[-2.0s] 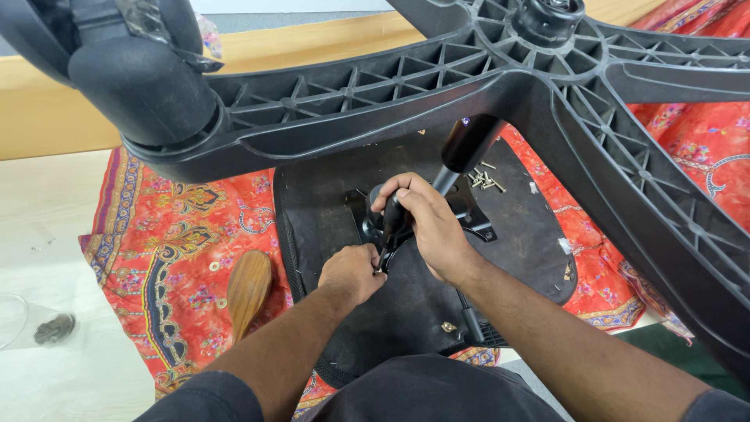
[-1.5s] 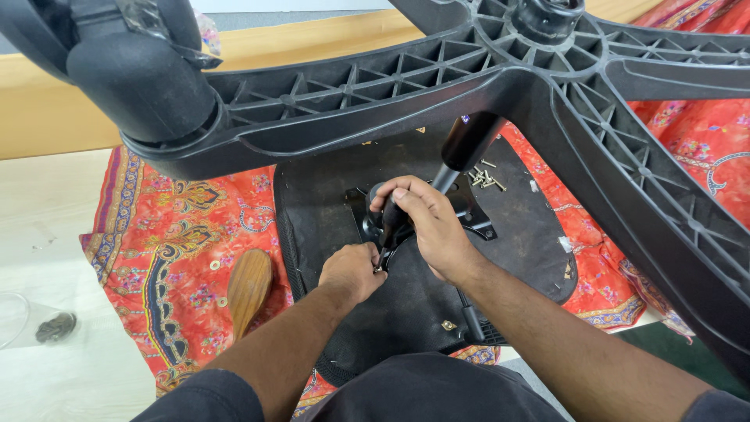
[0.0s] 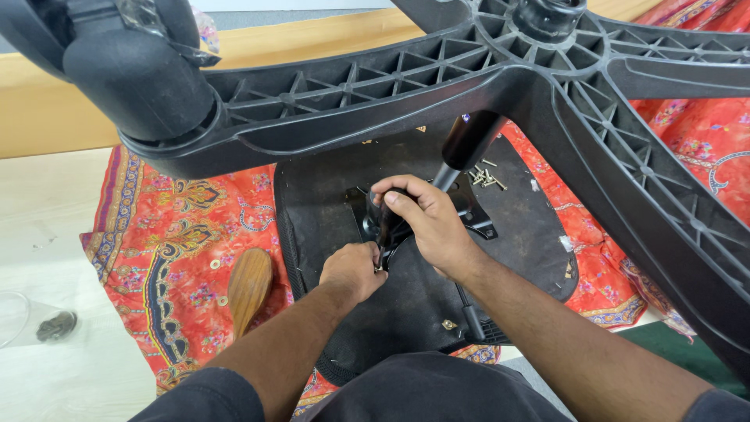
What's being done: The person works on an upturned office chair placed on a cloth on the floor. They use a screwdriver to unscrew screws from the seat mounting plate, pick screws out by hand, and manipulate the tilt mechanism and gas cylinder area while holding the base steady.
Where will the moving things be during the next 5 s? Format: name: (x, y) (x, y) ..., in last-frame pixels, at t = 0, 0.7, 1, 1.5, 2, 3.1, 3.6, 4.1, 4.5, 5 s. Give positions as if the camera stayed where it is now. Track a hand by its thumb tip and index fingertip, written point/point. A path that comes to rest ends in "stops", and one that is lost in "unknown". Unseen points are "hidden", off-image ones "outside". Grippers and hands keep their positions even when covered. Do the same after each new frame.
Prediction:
black-handled screwdriver: (388, 224) (403, 231) (388, 222) (390, 224) (389, 223) (390, 223) (394, 223) (388, 224) (395, 222) (389, 221)
right hand: (392, 197)/(377, 191) (398, 189)/(398, 217) (394, 192)/(385, 192) (395, 192)/(385, 197) (394, 191)/(385, 194) (396, 188)/(386, 192) (405, 187)/(383, 191) (391, 193)/(380, 194) (409, 185)/(390, 191) (397, 188)/(379, 184)

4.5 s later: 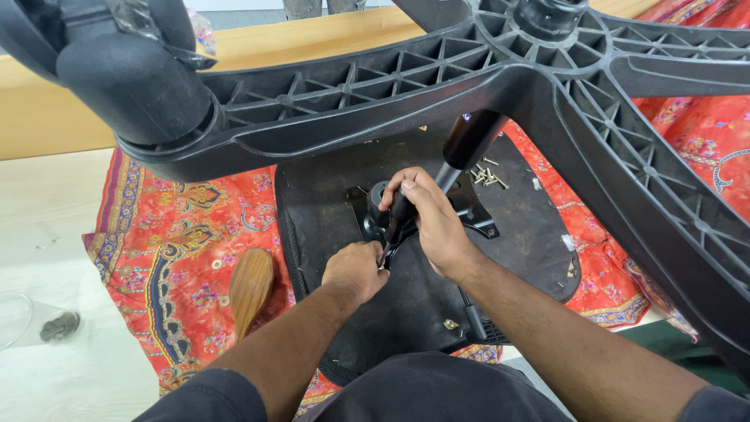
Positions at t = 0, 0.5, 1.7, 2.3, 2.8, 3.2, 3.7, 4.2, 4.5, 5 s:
right hand: (409, 184)/(391, 191) (397, 188)/(380, 184) (410, 186)/(392, 193) (399, 184)/(379, 188) (395, 191)/(379, 191) (394, 188)/(386, 191) (406, 182)/(389, 188) (407, 186)/(388, 197) (399, 189)/(383, 195) (392, 189)/(382, 195)

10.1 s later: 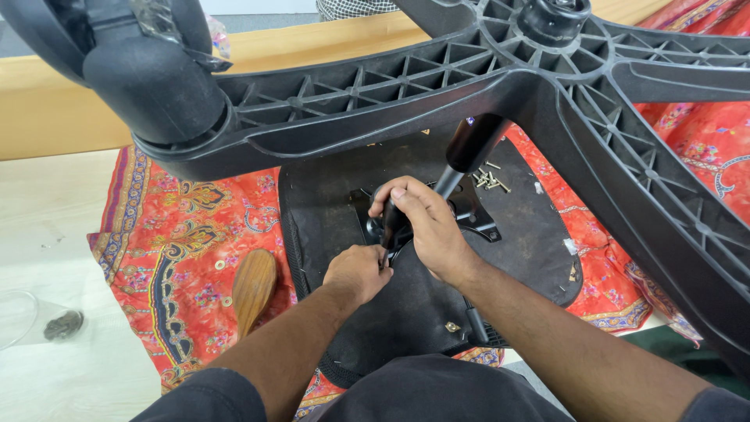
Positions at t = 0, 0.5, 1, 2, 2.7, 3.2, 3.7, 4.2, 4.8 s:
left hand: (389, 271)/(381, 268) (392, 270)/(380, 270) (391, 274)/(379, 265) (390, 274)/(379, 265) (390, 274)/(381, 267) (386, 284)/(384, 250) (388, 276)/(383, 252) stops
right hand: (398, 193)/(380, 205) (369, 209)/(365, 217) (374, 207)/(375, 222) (391, 206)/(385, 205) (389, 201)/(380, 205) (390, 195)/(386, 205) (391, 195)/(390, 198) (393, 196)/(381, 201) (397, 201)/(389, 194)

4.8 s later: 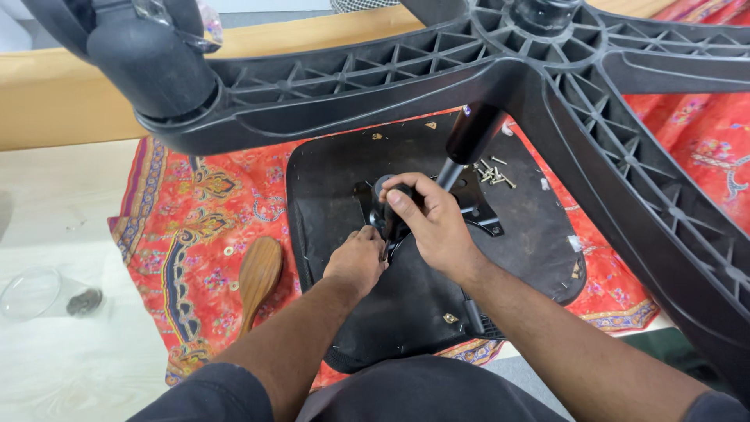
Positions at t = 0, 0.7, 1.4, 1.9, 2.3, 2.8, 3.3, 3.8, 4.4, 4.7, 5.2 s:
right hand: (393, 194)/(385, 187) (396, 204)/(387, 188) (388, 215)/(383, 192) (393, 217)/(386, 183) (383, 228)/(385, 190) (393, 233)/(387, 192) (389, 230)/(392, 184) (397, 232)/(397, 193) (400, 232)/(392, 194) (390, 227)/(390, 193) (399, 215)/(398, 196)

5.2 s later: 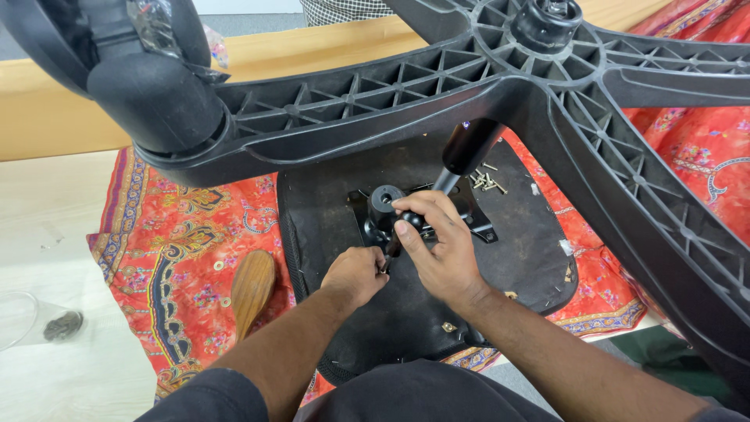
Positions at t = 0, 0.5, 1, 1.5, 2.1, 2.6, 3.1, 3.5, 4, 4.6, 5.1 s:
black-handled screwdriver: (403, 231) (403, 232) (402, 226) (398, 226) (383, 235) (391, 232) (393, 227) stops
right hand: (399, 226)/(399, 207) (407, 224)/(395, 207) (396, 221)/(401, 198) (388, 231)/(392, 203) (380, 243)/(374, 213) (392, 236)/(384, 209) (389, 221)/(379, 201) (388, 221)/(380, 196) (403, 215)/(402, 195) (404, 214)/(391, 196) (403, 209)/(395, 200)

